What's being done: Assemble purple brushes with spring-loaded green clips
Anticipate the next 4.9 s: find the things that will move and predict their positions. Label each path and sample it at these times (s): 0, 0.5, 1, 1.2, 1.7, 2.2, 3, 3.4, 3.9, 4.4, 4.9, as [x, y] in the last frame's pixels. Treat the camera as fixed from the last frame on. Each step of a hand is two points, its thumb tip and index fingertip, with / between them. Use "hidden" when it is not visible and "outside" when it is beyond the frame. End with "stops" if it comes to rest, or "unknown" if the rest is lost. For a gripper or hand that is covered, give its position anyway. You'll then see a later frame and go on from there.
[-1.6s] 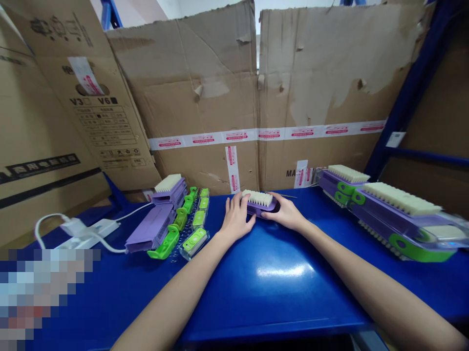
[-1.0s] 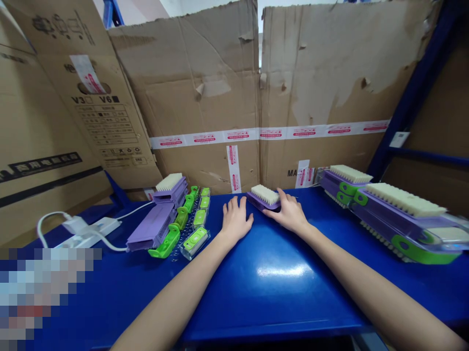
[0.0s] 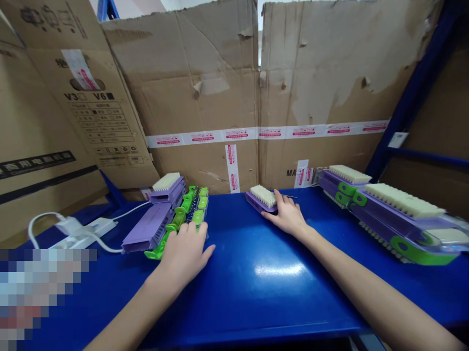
purple brush body with white bristles: [262, 199] [261, 199] [266, 198] [266, 198] [265, 199] [265, 199] [266, 199] [265, 200] [267, 198] [271, 196] [271, 196]
clear cap with green insert and pad: [196, 239] [233, 221] [253, 201] stops
green plastic end cap: [158, 248] [158, 248] [158, 248] [158, 248] [170, 233] [167, 238] [166, 238] [166, 231] [226, 192] [232, 191] [230, 193]
left hand: [210, 243]/[205, 228] [233, 232]/[232, 219] [259, 207]/[253, 199] [252, 210]/[248, 202] [183, 243]/[174, 242] [172, 252]/[170, 244] [166, 256]/[177, 245] [171, 254]/[179, 240] [227, 204]/[235, 204] [237, 205]/[238, 203] [234, 202]/[235, 192]

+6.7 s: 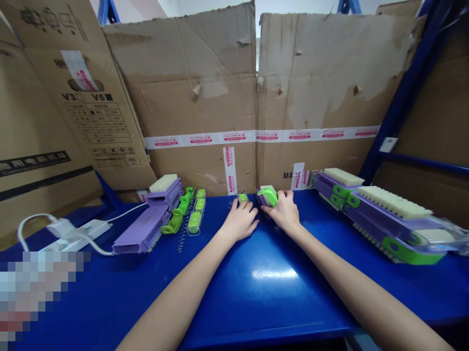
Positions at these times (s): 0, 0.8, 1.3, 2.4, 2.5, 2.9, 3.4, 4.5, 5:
purple brush body with white bristles: [264, 199] [258, 195] [252, 204] [255, 205] [255, 206] [254, 210] [255, 209] [256, 207] [260, 212]
green plastic end cap: [269, 195] [282, 189] [278, 195] [274, 200] [273, 201] [271, 207] [271, 207] [274, 206] [283, 202]
left hand: [257, 221]/[256, 212] [251, 211]/[257, 193] [244, 207]/[254, 193] [261, 216]/[255, 190] [264, 218]/[256, 192] [264, 217]/[259, 199] [264, 219]/[260, 200] [265, 218]/[262, 197] [279, 234]/[271, 203]
right hand: [264, 205]/[274, 197] [266, 201]/[269, 192] [270, 192]/[267, 198] [273, 197]/[271, 187] [271, 199]/[270, 189] [269, 203]/[269, 200] [271, 203]/[269, 201] [272, 200]/[272, 200] [281, 188]/[280, 191]

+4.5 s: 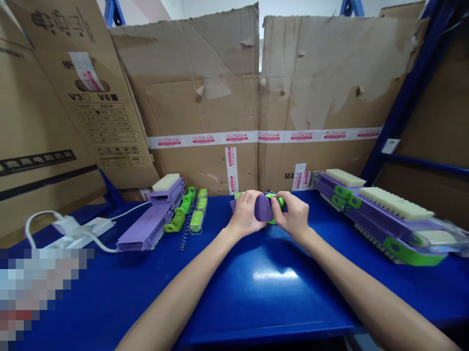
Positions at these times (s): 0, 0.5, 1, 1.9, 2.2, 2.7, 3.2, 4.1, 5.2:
green plastic end cap: [276, 206] [284, 202] [279, 206] [275, 203] [276, 203] [267, 197] [259, 190] [268, 195] hidden
left hand: [266, 217]/[264, 197] [280, 233]/[273, 202] [274, 227]/[258, 193] [265, 217]/[261, 195] [268, 219]/[262, 196] [265, 222]/[263, 200] [265, 204]/[249, 187] [269, 209]/[258, 191] [263, 211]/[259, 199]
right hand: [274, 200]/[274, 199] [282, 188]/[281, 191] [276, 194]/[273, 195] [271, 199]/[269, 191] [272, 198]/[270, 191] [267, 201]/[263, 192] [261, 207]/[266, 182] [265, 199]/[268, 179] [280, 194]/[275, 192]

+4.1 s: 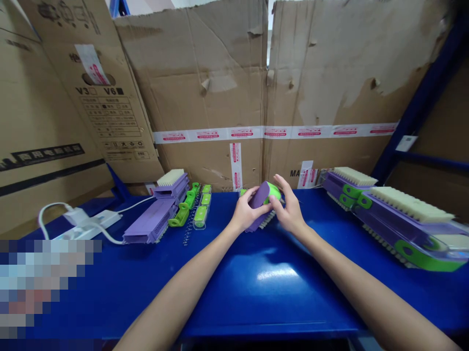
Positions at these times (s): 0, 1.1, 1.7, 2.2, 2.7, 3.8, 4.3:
purple brush body with white bristles: [259, 206] [269, 203] [270, 196] [271, 193] stops
clear cap with green insert and pad: [243, 193] [243, 193] [243, 193] [243, 193] [238, 193] [233, 204] [233, 204]
left hand: [274, 206]/[263, 188] [267, 209]/[264, 196] [258, 208]/[267, 200] [249, 205]/[244, 198] [239, 200]/[236, 198] [261, 214]/[258, 211] [239, 183]/[236, 183]
right hand: [269, 197]/[273, 176] [285, 192]/[280, 190] [269, 201]/[269, 192] [277, 197]/[274, 192] stops

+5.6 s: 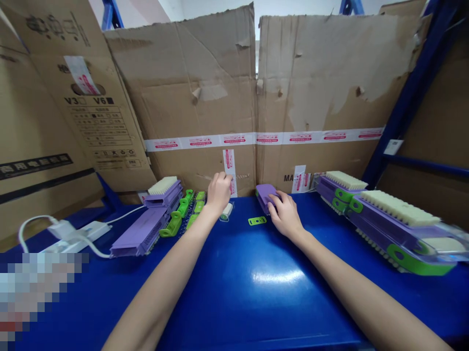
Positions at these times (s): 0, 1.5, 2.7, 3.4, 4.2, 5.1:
small flat green clip plate: [257, 220] [255, 218] [243, 203] [242, 210] [243, 213] [257, 218]
metal coil spring: hidden [253, 205] hidden hidden [269, 202] [269, 212]
left hand: [225, 184]/[232, 182] [255, 224]/[250, 219] [242, 204]/[238, 207] [236, 211]/[243, 201] [236, 213]/[246, 209] [257, 217]/[255, 217]
right hand: [270, 204]/[268, 196] [271, 208]/[264, 196] [266, 204]/[263, 186] [263, 211]/[257, 193] [261, 199]/[260, 205] [261, 206]/[263, 208]

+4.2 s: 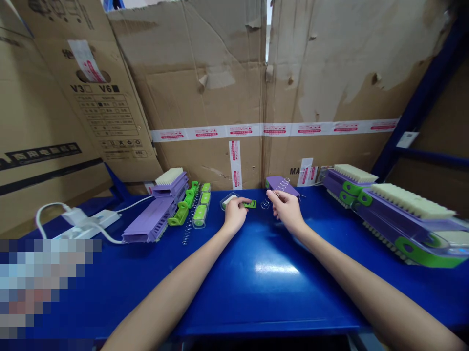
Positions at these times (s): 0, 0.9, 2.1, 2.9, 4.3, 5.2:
small flat green clip plate: [249, 204] [264, 209] [263, 210] [262, 209] [262, 205] [258, 202]
metal coil spring: [276, 193] [275, 203] [280, 202] [281, 204] [279, 203] [269, 212]
left hand: [242, 205]/[252, 201] [263, 208]/[260, 208] [260, 207]/[263, 207] [262, 208]/[259, 207] [263, 204]/[261, 204] [262, 207]/[259, 196]
right hand: [268, 191]/[266, 197] [267, 198]/[269, 200] [259, 204]/[260, 200] [260, 207]/[259, 201] stops

